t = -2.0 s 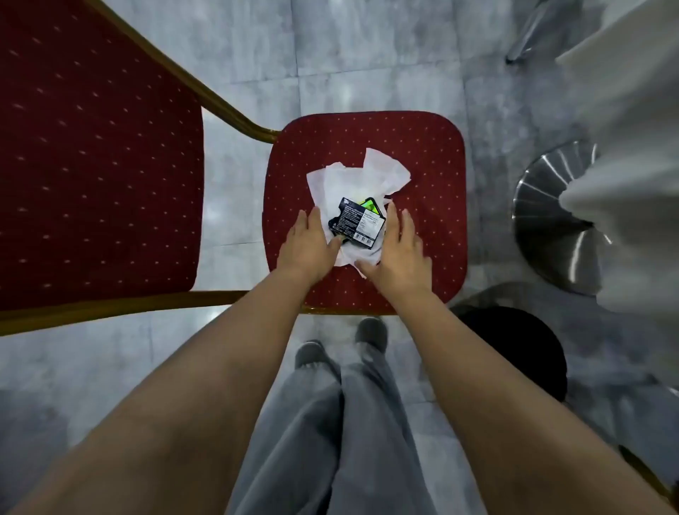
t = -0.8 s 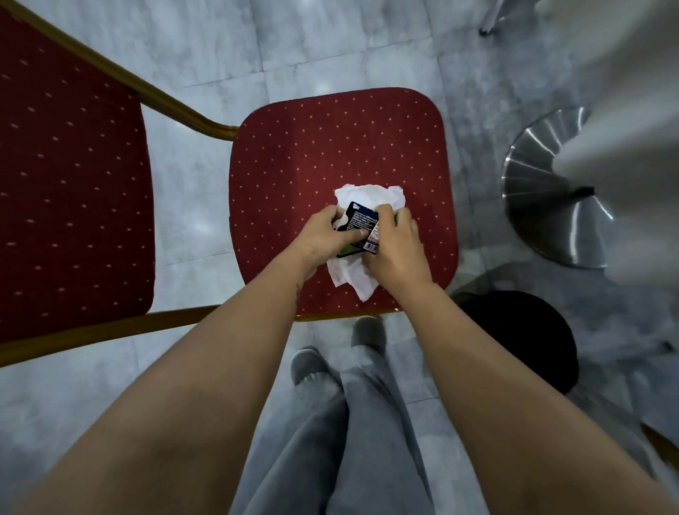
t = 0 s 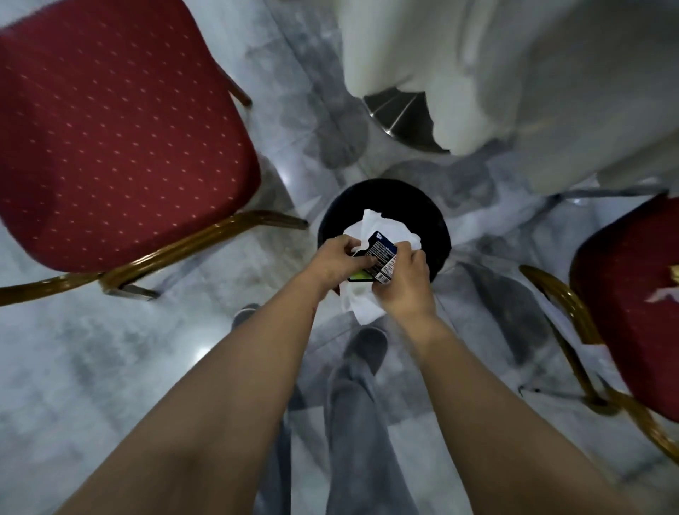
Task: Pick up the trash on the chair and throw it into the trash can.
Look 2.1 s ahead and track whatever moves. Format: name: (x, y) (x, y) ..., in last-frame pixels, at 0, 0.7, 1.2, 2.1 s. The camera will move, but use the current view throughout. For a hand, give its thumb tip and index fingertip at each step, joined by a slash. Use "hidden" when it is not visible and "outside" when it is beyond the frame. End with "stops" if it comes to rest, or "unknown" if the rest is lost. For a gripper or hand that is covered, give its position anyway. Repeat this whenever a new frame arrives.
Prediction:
white tissues with black packet: (377, 260) (372, 242) stops
crumpled yellow and white paper: (669, 285) (669, 285) (669, 285) (640, 282)
left hand: (374, 260)/(358, 246) (387, 254)/(371, 236) (538, 286)/(518, 246) outside
right hand: (381, 284)/(396, 254) (411, 275)/(432, 250) (571, 311)/(607, 290) outside

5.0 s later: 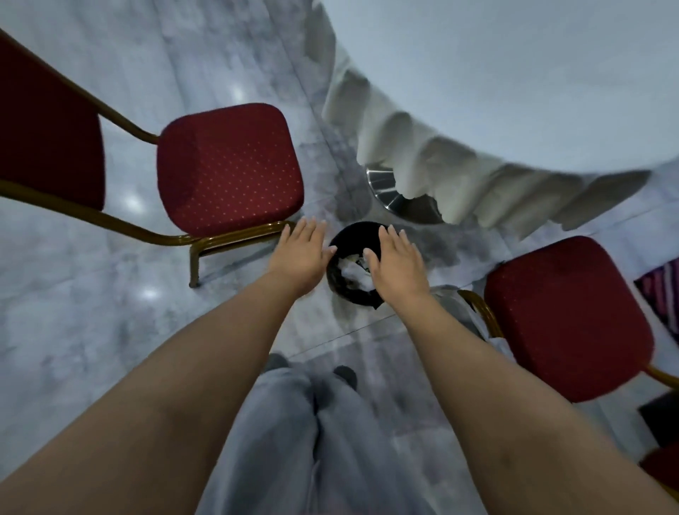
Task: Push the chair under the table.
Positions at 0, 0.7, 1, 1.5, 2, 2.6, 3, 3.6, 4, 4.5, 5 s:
red chair with gold frame: (217, 170) (217, 170) (217, 170) (217, 170) (217, 170) (197, 151) (187, 146) (224, 117) (247, 98) (251, 86) (245, 72)
left hand: (330, 242)/(320, 217) outside outside outside outside outside outside outside outside outside outside
right hand: (371, 246)/(386, 225) (71, 235)/(99, 195) outside outside outside outside outside outside outside outside outside

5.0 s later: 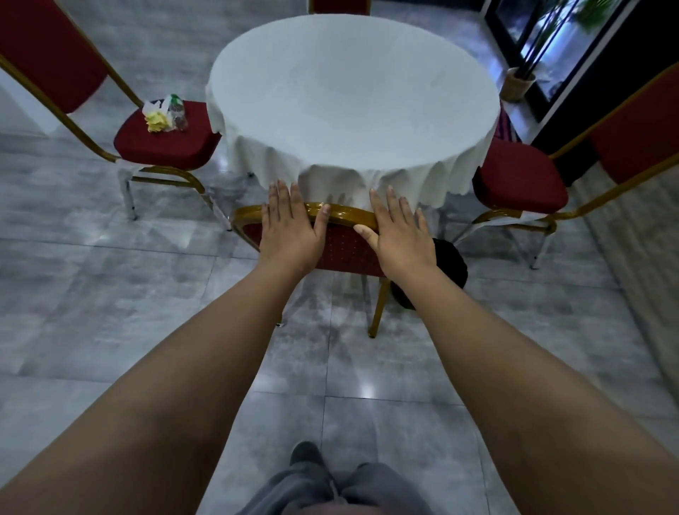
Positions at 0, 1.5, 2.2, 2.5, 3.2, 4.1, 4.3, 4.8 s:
red chair with gold frame: (339, 242) (349, 253) stops
red chair with gold frame: (525, 181) (525, 181) (525, 181) (525, 181) (572, 161) (524, 158) (509, 156) (483, 153)
left hand: (323, 205)/(288, 184) (664, 215)/(640, 198) outside outside outside outside outside/(674, 83) (654, 92)/(641, 74)
right hand: (357, 223)/(375, 189) outside outside outside outside outside outside (650, 50)/(650, 31)

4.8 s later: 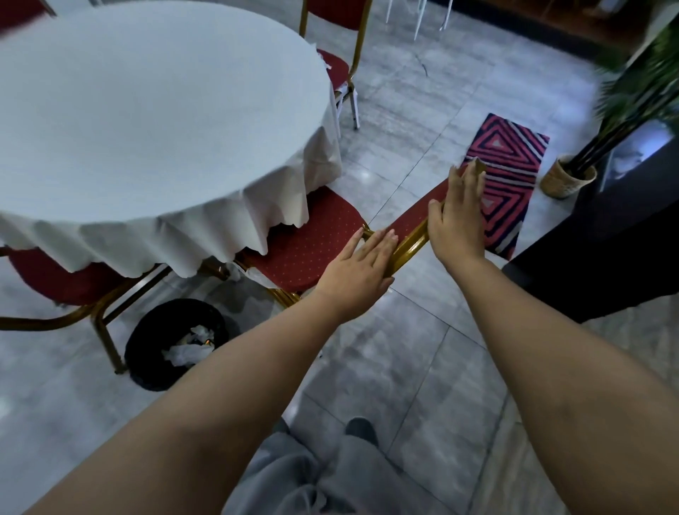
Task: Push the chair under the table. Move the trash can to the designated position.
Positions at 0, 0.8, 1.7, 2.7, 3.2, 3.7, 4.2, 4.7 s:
crumpled yellow and white paper: (189, 350) (189, 350) (189, 350) (189, 350) (189, 350) (178, 360) (179, 383) (283, 395)
red chair with gold frame: (329, 239) (324, 219) (312, 229) stops
black trash can: (176, 343) (176, 343) (176, 343) (176, 343) (175, 339) (165, 351) (164, 374) (286, 387)
left hand: (395, 274)/(394, 231) (396, 230)/(386, 196) (225, 323)/(193, 306) (133, 360)/(115, 364) (141, 354)/(140, 363) (108, 359)/(115, 374) (76, 365)/(83, 377) (215, 338)/(229, 346)
right hand: (437, 197)/(457, 164) (418, 158)/(444, 129) (270, 288)/(269, 254) (184, 338)/(197, 317) (206, 326)/(219, 314) (206, 332)/(220, 326) (225, 359)/(250, 346) (364, 388)/(374, 393)

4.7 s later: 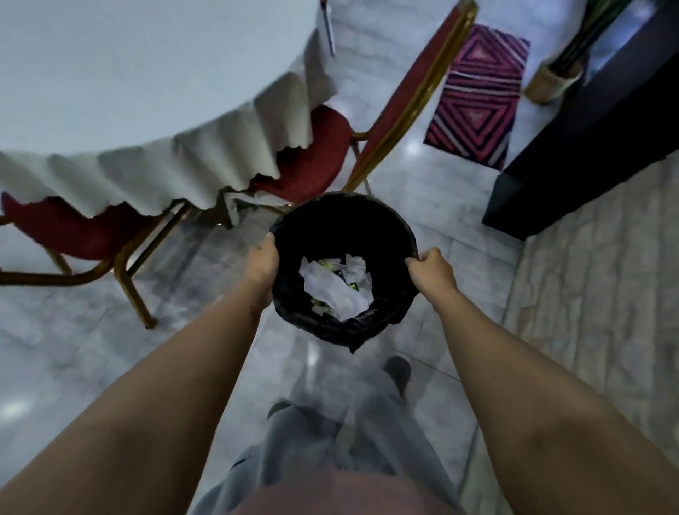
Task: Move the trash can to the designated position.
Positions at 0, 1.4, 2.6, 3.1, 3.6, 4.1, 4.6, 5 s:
crumpled yellow and white paper: (335, 288) (503, 78) outside outside outside outside outside outside
black trash can: (344, 270) (531, 40) outside outside outside outside outside outside
left hand: (275, 230)/(283, 244) (482, 8)/(476, 33) outside outside outside outside outside outside
right hand: (414, 259)/(423, 263) (573, 42)/(578, 43) outside outside outside outside outside outside

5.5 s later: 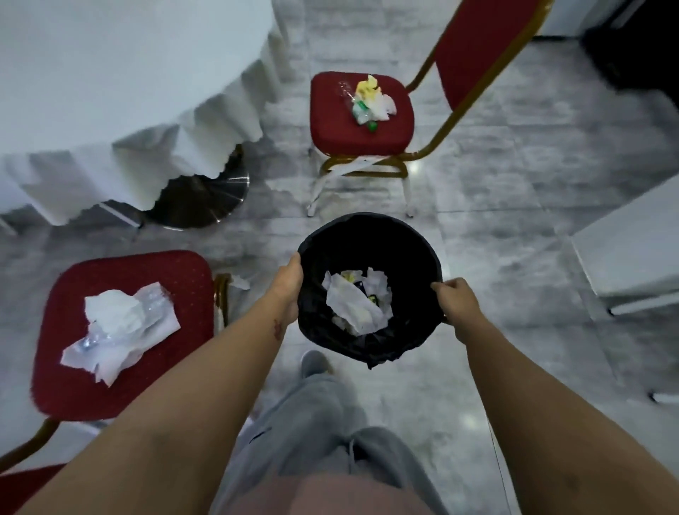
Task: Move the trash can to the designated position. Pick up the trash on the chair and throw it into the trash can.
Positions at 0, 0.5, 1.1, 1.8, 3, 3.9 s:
crumpled yellow and white paper: (355, 303) (314, 213) (295, 219) (292, 239) hidden hidden
black trash can: (369, 288) (320, 205) (300, 214) (294, 234) (288, 231) (288, 231)
left hand: (303, 250)/(317, 267) (253, 190)/(270, 207) (254, 215)/(265, 227) (263, 245)/(270, 250) (151, 310)/(114, 332) (123, 323)/(97, 355)
right hand: (433, 283)/(436, 289) (369, 188)/(372, 193) (334, 198)/(337, 199) (319, 218)/(321, 216) (174, 289)/(151, 260) (146, 329)/(103, 311)

